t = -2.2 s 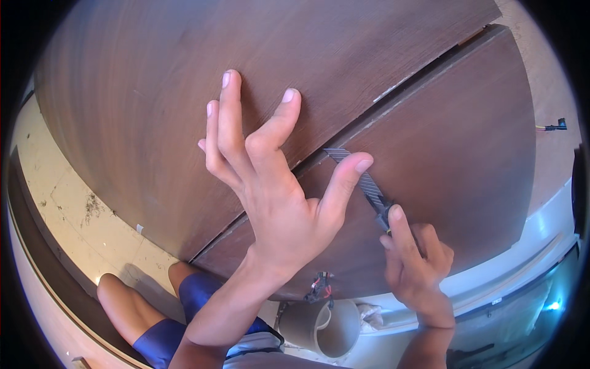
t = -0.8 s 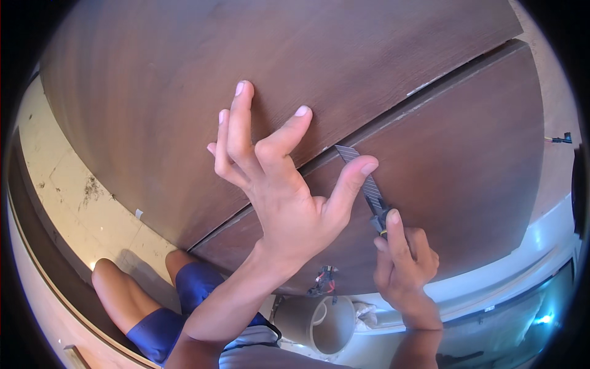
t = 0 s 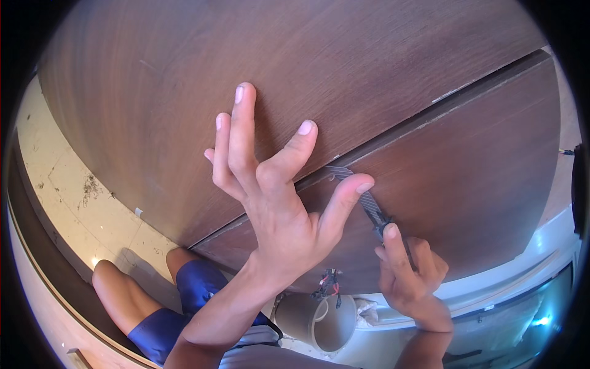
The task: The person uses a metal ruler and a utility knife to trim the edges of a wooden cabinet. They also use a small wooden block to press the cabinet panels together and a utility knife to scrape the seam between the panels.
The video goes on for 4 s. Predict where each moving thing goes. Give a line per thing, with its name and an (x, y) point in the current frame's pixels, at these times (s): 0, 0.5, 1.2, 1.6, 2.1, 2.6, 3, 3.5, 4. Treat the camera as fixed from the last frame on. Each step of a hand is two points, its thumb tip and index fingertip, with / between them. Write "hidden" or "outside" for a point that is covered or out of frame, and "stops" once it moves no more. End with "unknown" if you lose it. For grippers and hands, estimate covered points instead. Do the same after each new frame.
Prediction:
utility knife with snap-off blade: (381, 224) (368, 228) (402, 243) (340, 257) hidden hidden hidden (190, 263) (258, 272)
left hand: (359, 177)/(304, 121) (340, 183)/(297, 138) (317, 181)/(251, 132) (252, 212)/(219, 179) (158, 216)/(159, 211) (97, 301)/(85, 293) (120, 299)/(115, 293) (122, 318)/(112, 312) (124, 322)/(112, 309)
right hand: (385, 246)/(383, 224) (378, 251)/(369, 229) (391, 266)/(413, 239) (347, 281)/(355, 248) (244, 280)/(229, 252) (189, 266)/(189, 249) (226, 262)/(226, 248) (201, 277)/(201, 263) (252, 283)/(255, 271)

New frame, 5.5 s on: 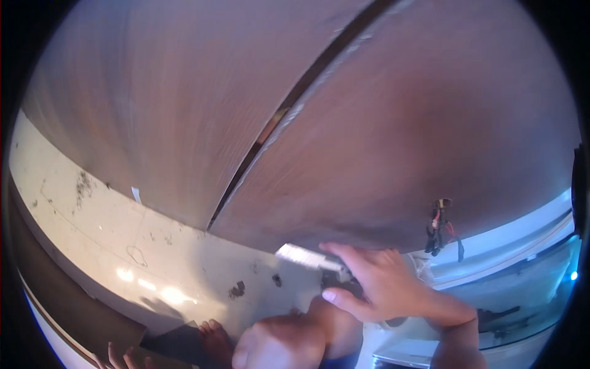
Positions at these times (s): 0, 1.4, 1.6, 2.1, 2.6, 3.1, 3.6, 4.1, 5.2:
utility knife with snap-off blade: (336, 267) (504, 229) (524, 227) (568, 164) hidden hidden hidden hidden hidden
right hand: (329, 283)/(329, 249) (475, 265)/(524, 216) (500, 258)/(542, 214) unknown

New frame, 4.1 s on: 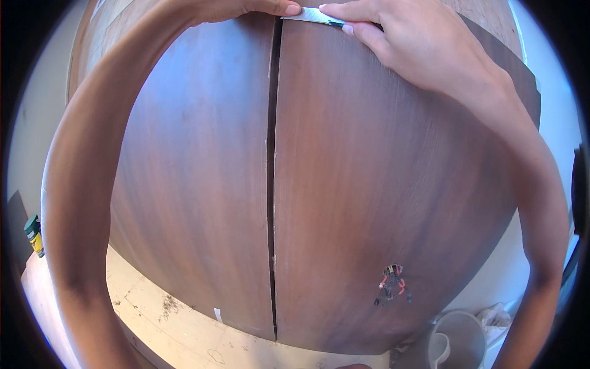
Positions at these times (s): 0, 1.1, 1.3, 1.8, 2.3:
utility knife with snap-off blade: (336, 20) (334, 25) (338, 27) (333, 38) (333, 47)
left hand: (300, 12)/outside (297, 21)/outside (300, 19)/outside (294, 34)/outside (295, 46)/outside
right hand: (367, 21)/(338, 12) (363, 27)/(342, 20) (363, 23)/(342, 19) (363, 40)/(334, 28) (363, 45)/(332, 36)

